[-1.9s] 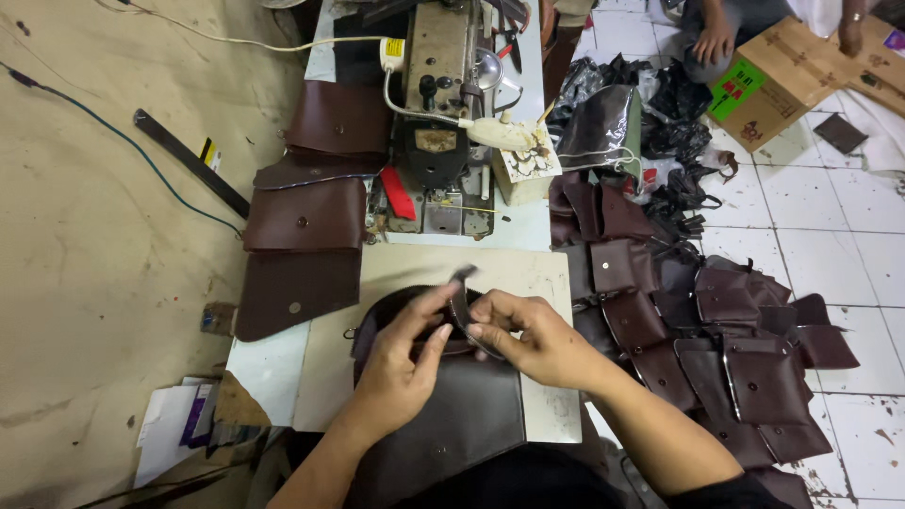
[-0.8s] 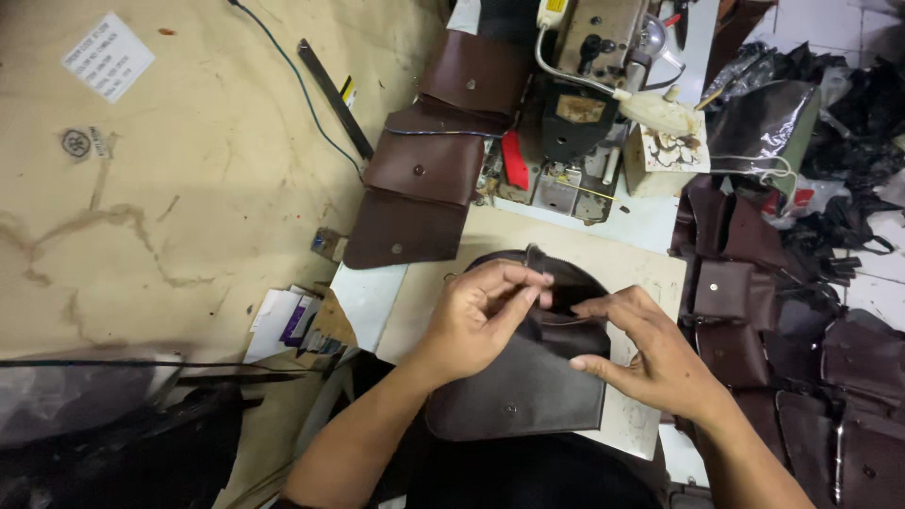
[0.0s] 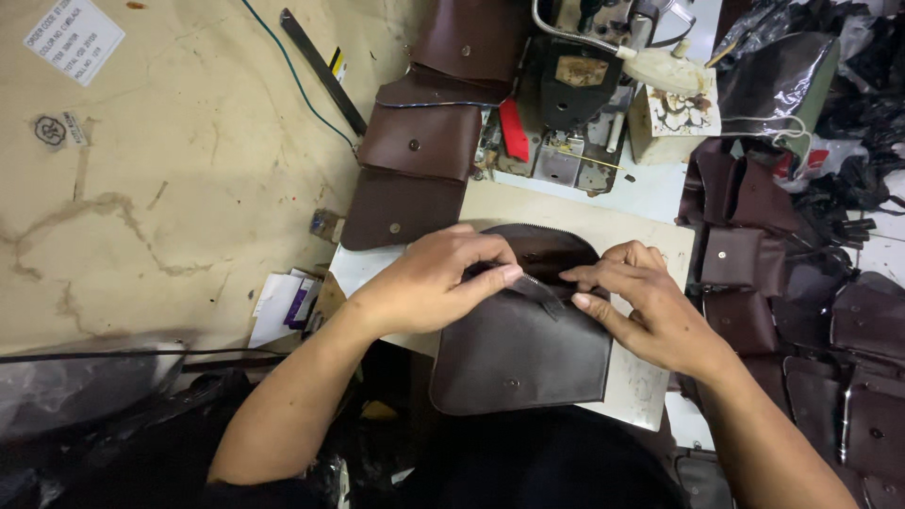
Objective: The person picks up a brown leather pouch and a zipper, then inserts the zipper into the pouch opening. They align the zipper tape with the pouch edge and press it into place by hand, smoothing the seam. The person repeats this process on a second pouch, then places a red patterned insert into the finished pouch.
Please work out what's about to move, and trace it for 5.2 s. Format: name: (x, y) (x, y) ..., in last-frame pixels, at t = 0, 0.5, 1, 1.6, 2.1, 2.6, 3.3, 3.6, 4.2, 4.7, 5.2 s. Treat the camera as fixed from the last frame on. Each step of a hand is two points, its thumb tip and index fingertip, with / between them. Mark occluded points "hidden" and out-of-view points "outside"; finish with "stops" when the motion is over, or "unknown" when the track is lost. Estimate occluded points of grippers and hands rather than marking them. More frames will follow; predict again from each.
dark brown leather pouch with flap: (526, 322) (520, 317) (525, 323) (519, 341) (511, 339) (510, 336) (511, 328) (511, 319) (514, 332) (507, 323) (513, 316)
dark zipper strip: (515, 280) (526, 258) (551, 270) (531, 286) (527, 302) (527, 288) (533, 265) (540, 258) (536, 274) (546, 270) (553, 270)
left hand: (516, 274)/(509, 281) (485, 257)/(527, 244) (537, 294)/(569, 286) (519, 297)/(517, 317) (524, 320)/(518, 316) (508, 292)/(542, 263) (527, 264)/(551, 253) (567, 273)/(563, 270) (562, 304)/(554, 304) (566, 283)/(583, 273) (581, 281)/(581, 283)
right hand: (579, 299)/(564, 280) (574, 284)/(571, 287) (576, 275)/(574, 273) (604, 301)/(590, 294) (597, 307)/(585, 302) (602, 302)/(582, 300) (608, 297)/(597, 289) (615, 298)/(604, 288) (611, 306)/(596, 296) (605, 306)/(595, 296) (603, 307)/(595, 295)

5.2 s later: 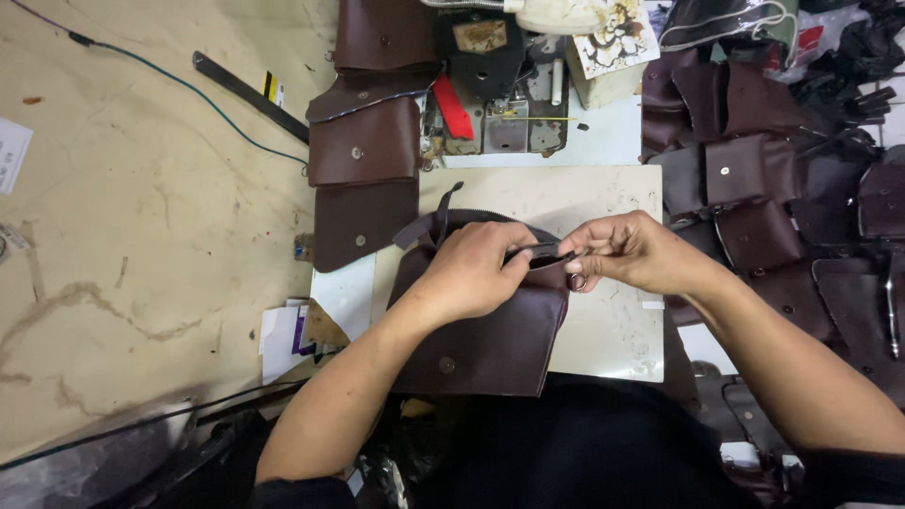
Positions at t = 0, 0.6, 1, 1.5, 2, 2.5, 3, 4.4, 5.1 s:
dark zipper strip: (506, 247) (515, 247) (513, 252) (516, 259) (522, 260) (525, 260) (525, 264) stops
left hand: (529, 255)/(535, 255) (536, 254)/(534, 261) (533, 256)/(533, 265) (531, 263)/(538, 268) (547, 265)/(543, 263) (546, 267)/(547, 268) (545, 267)/(546, 274) (546, 276)/(548, 281) (545, 283)/(550, 286)
right hand: (569, 271)/(559, 261) (571, 273)/(558, 258) (572, 274)/(558, 257) (572, 282)/(557, 268) (573, 282)/(566, 274) (574, 283)/(565, 272) (574, 286)/(569, 277) stops

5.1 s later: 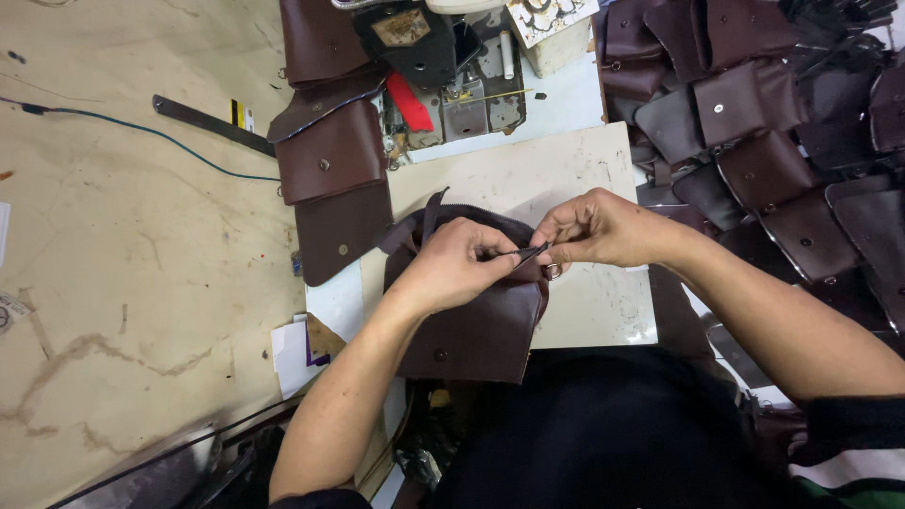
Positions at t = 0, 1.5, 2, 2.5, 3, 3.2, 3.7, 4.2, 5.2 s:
left hand: (513, 264)/(521, 265) (512, 263)/(518, 265) (514, 264)/(521, 264) (517, 258)/(515, 254) (519, 264)/(524, 261) (521, 266)/(527, 265) (523, 263)/(529, 266) (521, 264)/(530, 267) (528, 265)/(539, 261)

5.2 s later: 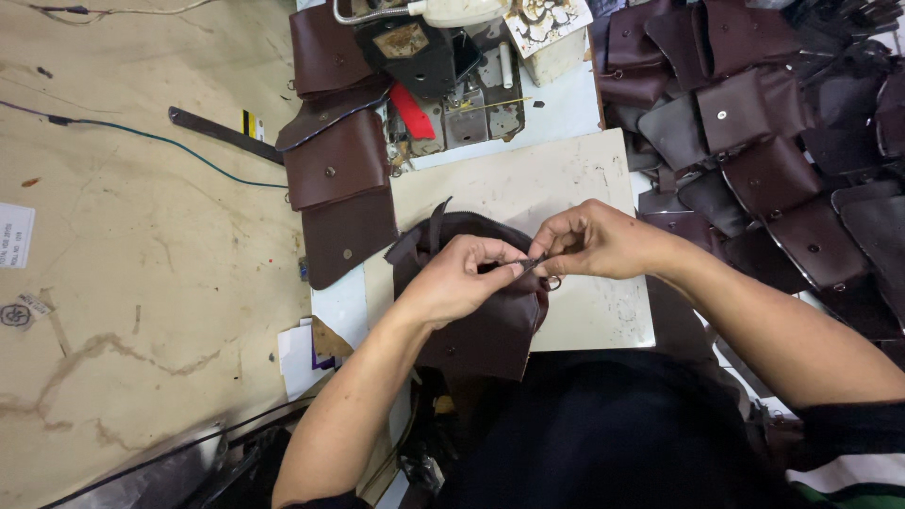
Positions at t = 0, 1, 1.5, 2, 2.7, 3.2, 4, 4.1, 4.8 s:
dark brown leather pouch with flap: (468, 296) (461, 300) (461, 302) (455, 305) (456, 304) (464, 317) (474, 314) (476, 313) (478, 302)
left hand: (524, 269)/(535, 265) (484, 266)/(498, 276) (505, 283)/(504, 281) (495, 280)/(491, 291) (490, 279)/(493, 290) (494, 280)/(501, 285) (500, 277)/(513, 282) (502, 282)/(513, 285) (510, 276)/(509, 261)
right hand: (537, 280)/(528, 267) (541, 267)/(538, 265) (545, 267)/(540, 265) (537, 275)/(531, 267) (538, 271)/(535, 264) (544, 273)/(542, 266) (544, 274)/(543, 266) (543, 273)/(544, 268) (546, 258)/(550, 254)

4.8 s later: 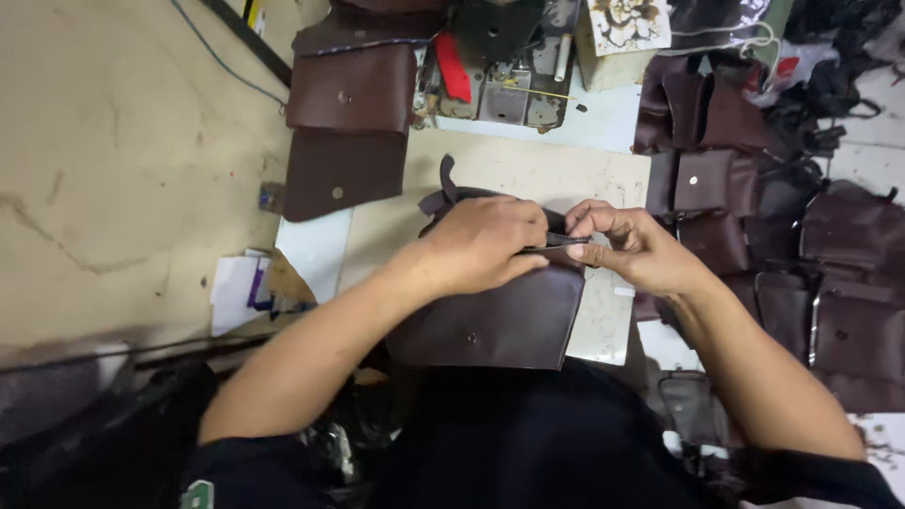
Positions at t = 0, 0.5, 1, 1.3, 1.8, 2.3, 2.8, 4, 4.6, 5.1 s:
dark brown leather pouch with flap: (491, 280) (495, 278) (497, 283) (499, 281) (494, 278) (491, 276) (492, 278) (515, 286) (517, 283) (525, 275)
dark zipper strip: (532, 240) (528, 241) (527, 242) (527, 239) (527, 235) (524, 236) (514, 231) (517, 232) (512, 232) (506, 229)
left hand: (540, 263)/(539, 248) (542, 251)/(540, 246) (542, 251)/(541, 250) (519, 245)/(518, 248) (522, 244)/(517, 248) (515, 245)/(516, 250) (504, 240)/(504, 245) (497, 250)/(503, 251) (498, 251)/(505, 248) (491, 244)/(496, 241)
right hand: (569, 256)/(572, 253) (569, 256)/(570, 248) (566, 257)/(566, 250) (574, 250)/(573, 245) (574, 248)/(573, 239) (564, 253)/(566, 244) (553, 246)/(556, 235) (550, 250)/(552, 239) (546, 249)/(546, 241) (540, 242)/(538, 236)

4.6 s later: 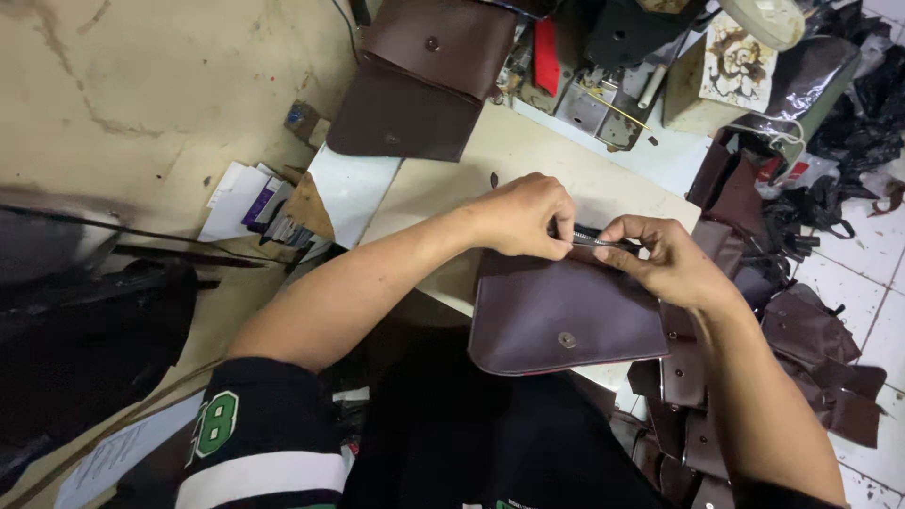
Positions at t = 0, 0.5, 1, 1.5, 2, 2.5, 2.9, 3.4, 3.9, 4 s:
dark brown leather pouch with flap: (561, 286) (571, 280) (574, 279) (572, 278) (573, 275) (570, 276) (584, 286) (595, 290) (601, 294) (604, 298)
dark zipper strip: (574, 235) (568, 230) (567, 230) (556, 226) (557, 228) (555, 227) (575, 228) (585, 228) (595, 232) (594, 232)
left hand: (561, 249)/(565, 248) (556, 239)/(558, 238) (551, 237)/(554, 238) (541, 240)/(546, 234) (542, 241)/(543, 235) (541, 238)/(543, 233) (561, 237)/(560, 234) (564, 239)/(563, 229) (573, 239)/(569, 236) (576, 239)/(572, 236)
right hand: (598, 262)/(599, 254) (593, 253)/(592, 247) (584, 251)/(580, 246) (582, 251)/(581, 251) (580, 249)/(577, 249) (575, 252)/(573, 249) (594, 253)/(594, 252) (608, 255)/(606, 253) stops

